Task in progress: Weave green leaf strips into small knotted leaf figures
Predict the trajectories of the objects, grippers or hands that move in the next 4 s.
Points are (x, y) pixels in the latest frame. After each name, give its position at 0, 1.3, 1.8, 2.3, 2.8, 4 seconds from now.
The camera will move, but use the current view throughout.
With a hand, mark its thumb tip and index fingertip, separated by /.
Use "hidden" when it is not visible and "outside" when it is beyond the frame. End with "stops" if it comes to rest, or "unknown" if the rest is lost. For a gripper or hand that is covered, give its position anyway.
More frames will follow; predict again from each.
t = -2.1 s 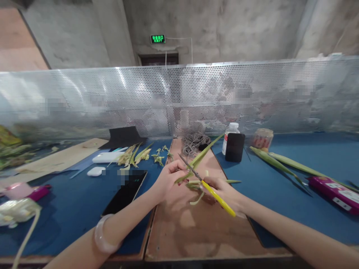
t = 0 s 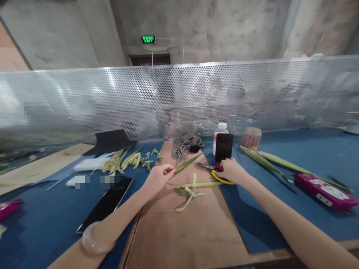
scissors with red and yellow handles: (213, 170) (209, 161) stops
pointed green leaf piece: (185, 165) (179, 153) (187, 162) (188, 164) (188, 163) (170, 160)
left hand: (175, 171)/(177, 173) (173, 163)/(174, 168) (181, 171)/(181, 177) (182, 172)/(182, 177) (182, 172)/(182, 177) (160, 161)/(160, 164)
right hand: (215, 172)/(222, 171) (202, 162)/(207, 166) (199, 167)/(204, 168) (199, 169)/(203, 170) (201, 166)/(204, 172) (203, 168)/(208, 169)

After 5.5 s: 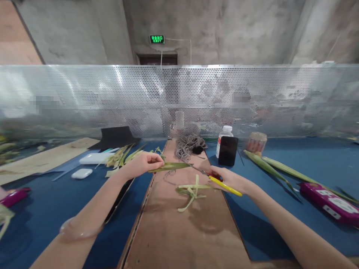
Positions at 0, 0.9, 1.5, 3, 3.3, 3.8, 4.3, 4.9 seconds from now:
scissors with red and yellow handles: (211, 176) (211, 177) (211, 178) (214, 171) (217, 169) (216, 170) (225, 172) (225, 172)
pointed green leaf piece: (172, 167) (171, 169) (171, 170) (172, 171) (175, 168) (183, 160) (198, 176) (198, 178)
left hand: (164, 164)/(163, 168) (164, 166)/(162, 170) (164, 168)/(161, 171) (165, 169)/(163, 172) (167, 167)/(165, 170) (173, 163)/(174, 165) (189, 178)/(188, 173) (190, 179)/(188, 183)
right hand: (208, 182)/(211, 180) (208, 182)/(209, 180) (209, 182)/(214, 182) (212, 173)/(217, 173) (216, 170)/(223, 169) (215, 172)/(218, 168) (197, 173)/(198, 177) (198, 179)/(196, 180)

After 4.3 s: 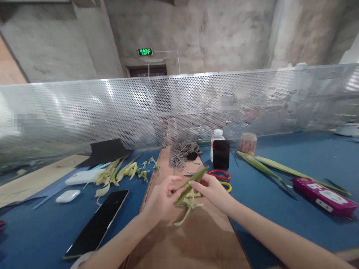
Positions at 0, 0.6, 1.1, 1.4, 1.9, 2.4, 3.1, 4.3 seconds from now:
pointed green leaf piece: (192, 184) (192, 186) (192, 187) (191, 190) (189, 190) (188, 191) (189, 193) (186, 189)
left hand: (183, 188)/(182, 182) (184, 188)/(182, 193) (187, 192)/(185, 197) (185, 193)/(184, 191) (180, 190)/(182, 193) (178, 189)/(179, 199) (184, 196)/(185, 193) (184, 196)/(179, 188)
right hand: (190, 182)/(191, 186) (191, 187)/(190, 189) (193, 179)/(194, 186) (191, 182)/(192, 190) (192, 185)/(191, 188) (192, 186)/(191, 189) (193, 181)/(193, 189) (196, 176)/(196, 181)

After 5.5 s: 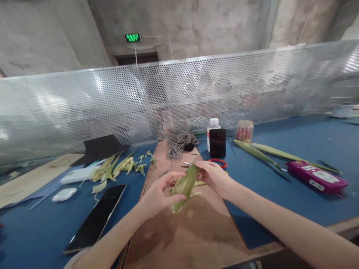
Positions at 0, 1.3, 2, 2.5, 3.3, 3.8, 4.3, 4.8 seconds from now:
scissors with red and yellow handles: (215, 164) (205, 169) (190, 172) (187, 177) stops
pointed green leaf piece: (186, 185) (174, 172) (169, 168) (172, 171) (174, 173) stops
left hand: (184, 196)/(186, 175) (175, 183)/(178, 166) (173, 177)/(172, 163) (176, 179)/(176, 165) (178, 184)/(179, 168) stops
right hand: (196, 163)/(194, 169) (209, 172)/(211, 168) (188, 173)/(191, 175) (186, 176)/(188, 180) (185, 177)/(189, 181) (185, 177)/(190, 181) (185, 177)/(194, 181) (186, 177)/(195, 181)

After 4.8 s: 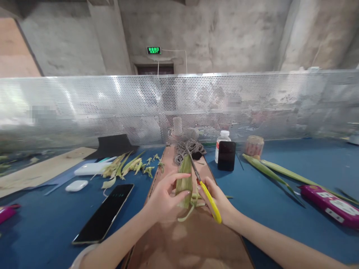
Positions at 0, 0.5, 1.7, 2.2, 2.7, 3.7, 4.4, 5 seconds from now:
scissors with red and yellow handles: (203, 185) (203, 185) (204, 182) (206, 177) (209, 183) (207, 187) stops
pointed green leaf piece: (184, 182) (184, 182) (182, 179) (178, 173) (170, 176) (174, 179) (173, 180) (176, 182)
left hand: (186, 191)/(190, 176) (184, 191)/(190, 178) (180, 188)/(188, 177) (174, 184)/(183, 176) (157, 183)/(167, 183) (159, 186)/(170, 186) (158, 187)/(170, 187) (160, 188)/(173, 189)
right hand: (196, 186)/(204, 191) (197, 184)/(203, 189) (198, 182)/(203, 188) (201, 174)/(202, 185) (208, 189)/(210, 188) (207, 192)/(209, 192) stops

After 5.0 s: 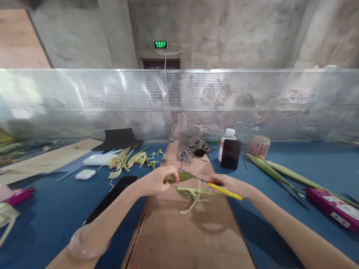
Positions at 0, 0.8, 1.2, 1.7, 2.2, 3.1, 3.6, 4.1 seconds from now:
scissors with red and yellow handles: (212, 185) (211, 185) (211, 185) (212, 184) (218, 175) (229, 178) (218, 177) (216, 170)
pointed green leaf piece: (180, 176) (183, 180) (183, 179) (183, 180) (182, 170) (192, 174) (180, 164) (173, 157)
left hand: (164, 182)/(177, 184) (167, 186)/(180, 187) (168, 186)/(180, 187) (168, 186)/(180, 188) (180, 180)/(186, 171) (190, 183)/(194, 169) (179, 172)/(182, 161) (174, 165)/(175, 155)
right hand: (208, 188)/(213, 189) (207, 189)/(211, 189) (209, 189)/(213, 189) (209, 187)/(214, 188) (220, 172)/(224, 172) (203, 177)/(202, 168) (220, 179)/(223, 180) (222, 175)/(223, 169)

